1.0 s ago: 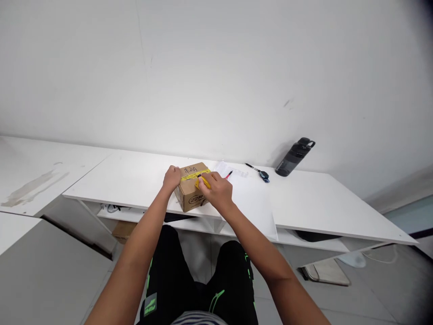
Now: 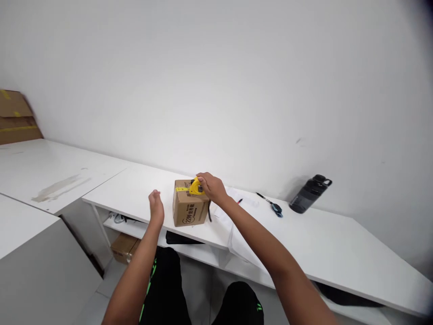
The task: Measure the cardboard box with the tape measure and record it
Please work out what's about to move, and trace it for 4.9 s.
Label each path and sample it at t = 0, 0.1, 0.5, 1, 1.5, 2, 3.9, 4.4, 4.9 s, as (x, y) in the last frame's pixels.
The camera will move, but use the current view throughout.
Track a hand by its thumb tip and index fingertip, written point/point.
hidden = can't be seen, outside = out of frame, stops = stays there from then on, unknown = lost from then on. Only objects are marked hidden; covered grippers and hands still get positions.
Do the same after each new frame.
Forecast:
small cardboard box with yellow tape: (191, 203) (193, 204) (196, 205) (194, 204) (195, 211) (198, 205) (205, 180) stops
yellow tape measure: (197, 187) (186, 183) (202, 188) (208, 181) (183, 183) (221, 197) (280, 267) (241, 211) (244, 214)
red pen: (239, 202) (239, 202) (239, 202) (239, 202) (239, 202) (239, 202) (239, 202) (237, 199) (261, 203)
left hand: (158, 193)/(159, 190) (175, 192)/(172, 188) (185, 198)/(177, 186) (185, 195)/(177, 185) (185, 196)/(179, 185) (185, 196)/(183, 187) (285, 282)/(277, 247) (246, 212)/(245, 210) (249, 217)/(249, 215)
right hand: (200, 177)/(194, 177) (187, 175)/(183, 175) (206, 183)/(201, 180) (213, 174)/(208, 173) (183, 175)/(183, 175) (222, 190)/(217, 188) unknown

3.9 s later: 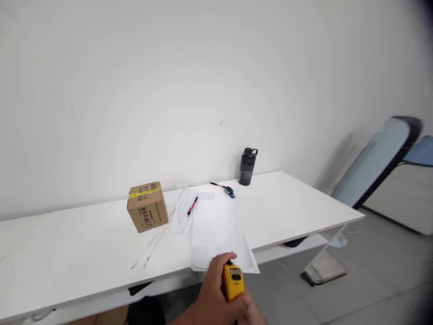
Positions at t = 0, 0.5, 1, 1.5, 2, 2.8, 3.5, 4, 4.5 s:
yellow tape measure: (233, 282) (192, 224) (195, 226) (197, 225) (197, 227) (197, 228) (197, 229) stops
red pen: (192, 206) (191, 206) (210, 201) (206, 201) (206, 203) (206, 202) (207, 202) (207, 203) (203, 208)
left hand: (240, 304)/(228, 255) (195, 223)/(196, 220) (200, 227)/(201, 223) (202, 228)/(203, 219) (201, 230)/(201, 222) (200, 227)/(205, 230) (199, 224)/(204, 229) (198, 223)/(206, 227) (197, 221)/(202, 223)

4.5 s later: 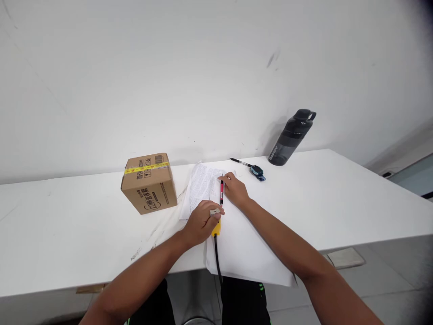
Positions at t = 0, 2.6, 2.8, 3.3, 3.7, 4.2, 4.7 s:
small cardboard box with yellow tape: (149, 183) (132, 187) (136, 189) (144, 194) (146, 195) (143, 189) (141, 188)
yellow tape measure: (216, 227) (165, 225) (142, 175) (106, 171) (118, 169) (153, 166) (151, 164)
red pen: (222, 191) (215, 204) stops
left hand: (219, 214)/(225, 216) (118, 179)/(116, 174) (117, 181)/(117, 175) (124, 181)/(122, 175) (125, 177)/(120, 167) (124, 175)/(118, 166) (121, 172)/(116, 165)
right hand: (227, 184)/(218, 178) (158, 227)/(162, 211) (129, 185)/(136, 170) (103, 173)/(99, 167) (116, 173)/(110, 166) (150, 171)/(144, 161) (149, 171)/(140, 153)

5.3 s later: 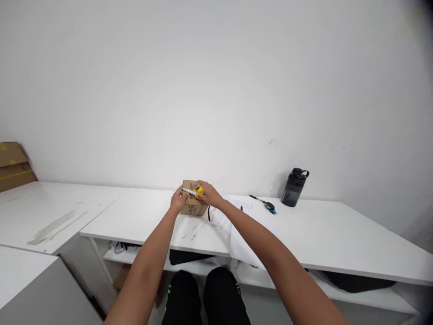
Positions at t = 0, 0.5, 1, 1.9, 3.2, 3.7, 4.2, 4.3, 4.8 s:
yellow tape measure: (200, 191) (196, 190) (195, 189) (194, 187) hidden hidden hidden hidden (212, 200)
left hand: (187, 192)/(181, 185) (187, 191)/(180, 185) (188, 193)/(180, 187) (188, 199)/(180, 185) (189, 200)/(183, 184) (190, 196)/(183, 182) (190, 196)/(182, 182) (190, 196)/(182, 182) (183, 204)/(177, 189)

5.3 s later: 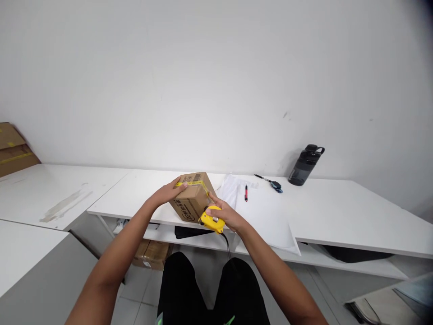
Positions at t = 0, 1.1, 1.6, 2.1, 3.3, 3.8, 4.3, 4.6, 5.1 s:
small cardboard box with yellow tape: (192, 197) (193, 207) (190, 203) (189, 201) (195, 196) (195, 196) (195, 196) (199, 194) (199, 197)
yellow tape measure: (212, 220) (176, 189) (208, 187) (213, 185) hidden (236, 288) (232, 289) (232, 292) (231, 224)
left hand: (185, 185)/(181, 179) (180, 202)/(171, 191) stops
right hand: (208, 212)/(208, 193) (173, 194)/(162, 177) (206, 192)/(198, 177) (211, 191)/(203, 173) unknown

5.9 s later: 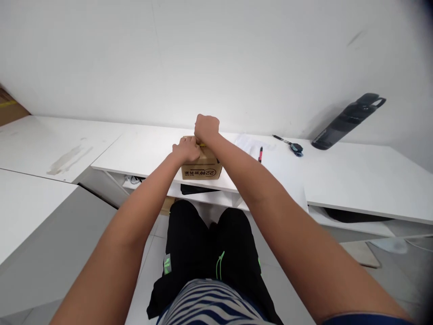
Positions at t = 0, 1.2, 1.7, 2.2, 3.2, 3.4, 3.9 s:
small cardboard box with yellow tape: (202, 160) (203, 161) (204, 161) (202, 164) (199, 163) (198, 160) (178, 150)
yellow tape measure: hidden hidden (206, 143) (205, 139) (199, 132) (201, 132) (212, 126)
left hand: (199, 147)/(197, 142) (197, 142)/(198, 142) (199, 143)/(202, 142) (197, 144)/(201, 139) (191, 141)/(197, 141) (192, 141)/(198, 140) (164, 134)/(170, 145)
right hand: (198, 129)/(201, 124) (202, 137)/(201, 135) (199, 132)/(201, 130) (200, 141)/(199, 131) (193, 134)/(194, 125) (194, 139)/(199, 121) (206, 137)/(215, 114)

